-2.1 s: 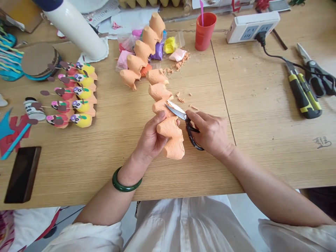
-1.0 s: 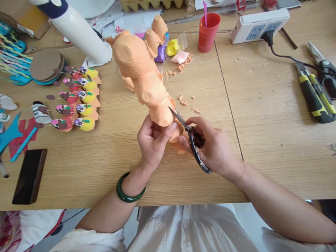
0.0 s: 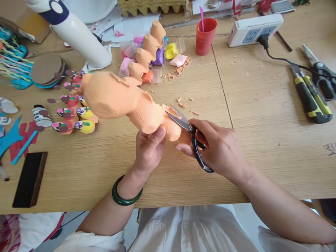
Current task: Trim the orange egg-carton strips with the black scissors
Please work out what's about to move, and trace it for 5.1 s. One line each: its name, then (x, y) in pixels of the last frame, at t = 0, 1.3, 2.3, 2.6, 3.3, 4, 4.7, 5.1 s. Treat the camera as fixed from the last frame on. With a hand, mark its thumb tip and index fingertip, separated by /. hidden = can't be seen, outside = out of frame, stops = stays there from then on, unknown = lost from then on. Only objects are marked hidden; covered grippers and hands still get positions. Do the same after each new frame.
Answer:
orange egg-carton strip: (149, 115) (158, 106) (163, 107) (165, 109) (170, 111) (170, 114) (167, 114) (169, 111)
black scissors: (192, 131) (183, 118) (187, 121) (189, 122) (189, 118) (187, 116) (187, 111) (196, 113)
left hand: (162, 124)/(164, 113) (161, 102)/(165, 104) (165, 104)/(170, 104) (164, 104)/(170, 104) (168, 105)/(176, 105) (165, 102)/(175, 109) (162, 103)/(170, 107) (163, 100)/(169, 102)
right hand: (175, 145)/(187, 126) (168, 123)/(185, 128) (174, 123)/(186, 131) (176, 123)/(188, 132) (176, 126)/(186, 131) (175, 123)/(193, 132) (184, 106)/(181, 123) (184, 120)/(190, 111)

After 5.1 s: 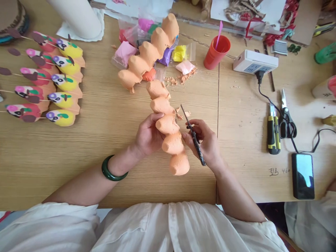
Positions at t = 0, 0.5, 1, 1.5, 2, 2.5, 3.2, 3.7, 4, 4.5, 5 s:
orange egg-carton strip: (168, 125) (176, 119) (168, 114) (170, 115) (169, 115) (170, 119) (166, 114) (167, 111) (169, 112) (167, 114) (167, 114)
black scissors: (192, 131) (192, 127) (183, 119) (184, 121) (184, 118) (186, 123) (187, 117) (186, 116) (187, 116) (187, 116) (190, 115)
left hand: (164, 112)/(170, 116) (174, 109)/(183, 108) (165, 103)/(172, 101) (166, 104)/(172, 103) (166, 105)/(173, 105) (168, 107)/(172, 109) (162, 103)/(167, 106) (165, 101)/(171, 105) (167, 100)/(177, 108) (167, 102)/(174, 108) (165, 100)/(170, 105)
right hand: (180, 136)/(186, 126) (188, 134)/(187, 124) (184, 124)/(178, 116) (183, 125)/(179, 124) (182, 126)/(177, 118) (181, 125)/(178, 124) (185, 115)/(181, 125) (180, 114)/(187, 129) (181, 115)/(186, 133) (184, 113)/(182, 127) (187, 113)/(186, 128)

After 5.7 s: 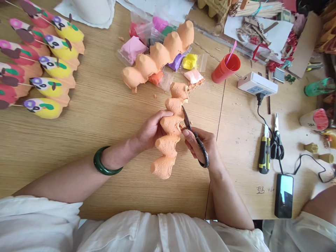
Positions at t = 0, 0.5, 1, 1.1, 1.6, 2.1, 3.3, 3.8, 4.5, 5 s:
orange egg-carton strip: (171, 126) (169, 125) (172, 118) (172, 116) (168, 109) (169, 111) (172, 120) (172, 123) stops
black scissors: (190, 130) (191, 129) (191, 130) (192, 130) (189, 136) (191, 136) (192, 138) (196, 130) (191, 129) (186, 131)
left hand: (173, 111)/(182, 117) (171, 110)/(177, 115) (171, 105)/(172, 105) (172, 108)/(171, 105) (174, 116)/(174, 105) (176, 118)/(180, 112) (176, 115)/(180, 112) (174, 114)/(179, 114) (173, 118)/(176, 116) (172, 118)/(175, 117)
right hand: (182, 130)/(189, 144) (182, 130)/(184, 138) (180, 134)/(182, 135) (179, 135)/(183, 134) (176, 138)/(183, 136) (179, 137)/(187, 140) (179, 138)/(189, 149) (200, 120)/(188, 140) (192, 139)/(185, 127) (185, 136)/(180, 131)

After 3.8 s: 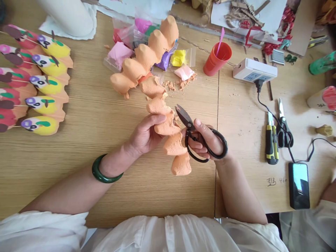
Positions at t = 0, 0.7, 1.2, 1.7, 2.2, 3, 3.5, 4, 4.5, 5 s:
orange egg-carton strip: (165, 124) (167, 126) (166, 126) (166, 125) (168, 127) (165, 119) (167, 116) (165, 118) stops
black scissors: (191, 128) (187, 127) (183, 130) (183, 130) (184, 133) (197, 123) (196, 122) (194, 123) (195, 120) (187, 127)
left hand: (166, 114)/(172, 114) (165, 119)/(169, 116) (165, 118)/(169, 117) (166, 117)/(170, 118) (168, 117)/(171, 117) (164, 109)/(164, 107) (159, 107)/(163, 103) (166, 115)/(167, 105) (159, 115)/(162, 106) (160, 114)/(164, 104)
right hand: (193, 117)/(185, 139) (190, 137)/(182, 126) (183, 135)/(177, 131) (185, 134)/(180, 130) (183, 139)/(178, 138) (203, 119)/(184, 130) (192, 129)/(183, 122) (191, 130)/(183, 126) (191, 125)/(191, 115) (190, 128)/(181, 117)

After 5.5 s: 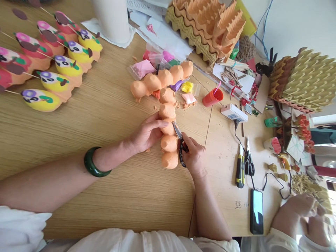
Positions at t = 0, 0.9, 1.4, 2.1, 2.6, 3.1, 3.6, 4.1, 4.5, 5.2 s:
left hand: (170, 122)/(172, 117) (165, 123)/(170, 115) (166, 123)/(169, 119) (167, 122)/(173, 118) (166, 119)/(169, 117) (167, 117)/(174, 119) (169, 118)/(171, 118) (170, 118)/(172, 114) (170, 118)/(172, 110) (171, 119)/(172, 114)
right hand: (181, 142)/(178, 133) (184, 141)/(181, 132) (184, 142)/(180, 133) (183, 142)/(181, 134) (177, 141)/(181, 135) (169, 149)/(169, 148) (169, 148)/(169, 147) (170, 147)/(171, 153) (169, 146)/(174, 155) (170, 145)/(177, 157)

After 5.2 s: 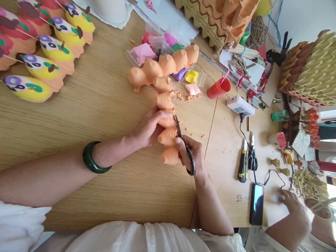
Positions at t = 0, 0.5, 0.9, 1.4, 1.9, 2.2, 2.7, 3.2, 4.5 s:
orange egg-carton strip: (167, 121) (164, 116) (163, 113) (162, 113) (161, 113) (162, 112) (163, 114) (163, 114) (170, 132)
black scissors: (181, 138) (184, 139) (183, 142) (180, 143) (181, 144) (186, 144) (182, 145) (182, 143) (193, 132)
orange egg-carton strip: (166, 64) (162, 58) stops
left hand: (174, 112)/(175, 106) (170, 109)/(168, 102) (169, 109)/(165, 103) (168, 108)/(164, 102) (169, 108)/(163, 101) (170, 111)/(164, 99) (176, 116)/(164, 101) (174, 112)/(166, 102) (179, 114)/(175, 121)
right hand: (173, 139)/(180, 152) (182, 139)/(180, 149) (177, 141)/(182, 156) (174, 142)/(181, 160) (176, 144)/(180, 159) (180, 144)/(180, 149) (181, 140)/(177, 157) (178, 139)/(178, 154) (187, 132)/(183, 132)

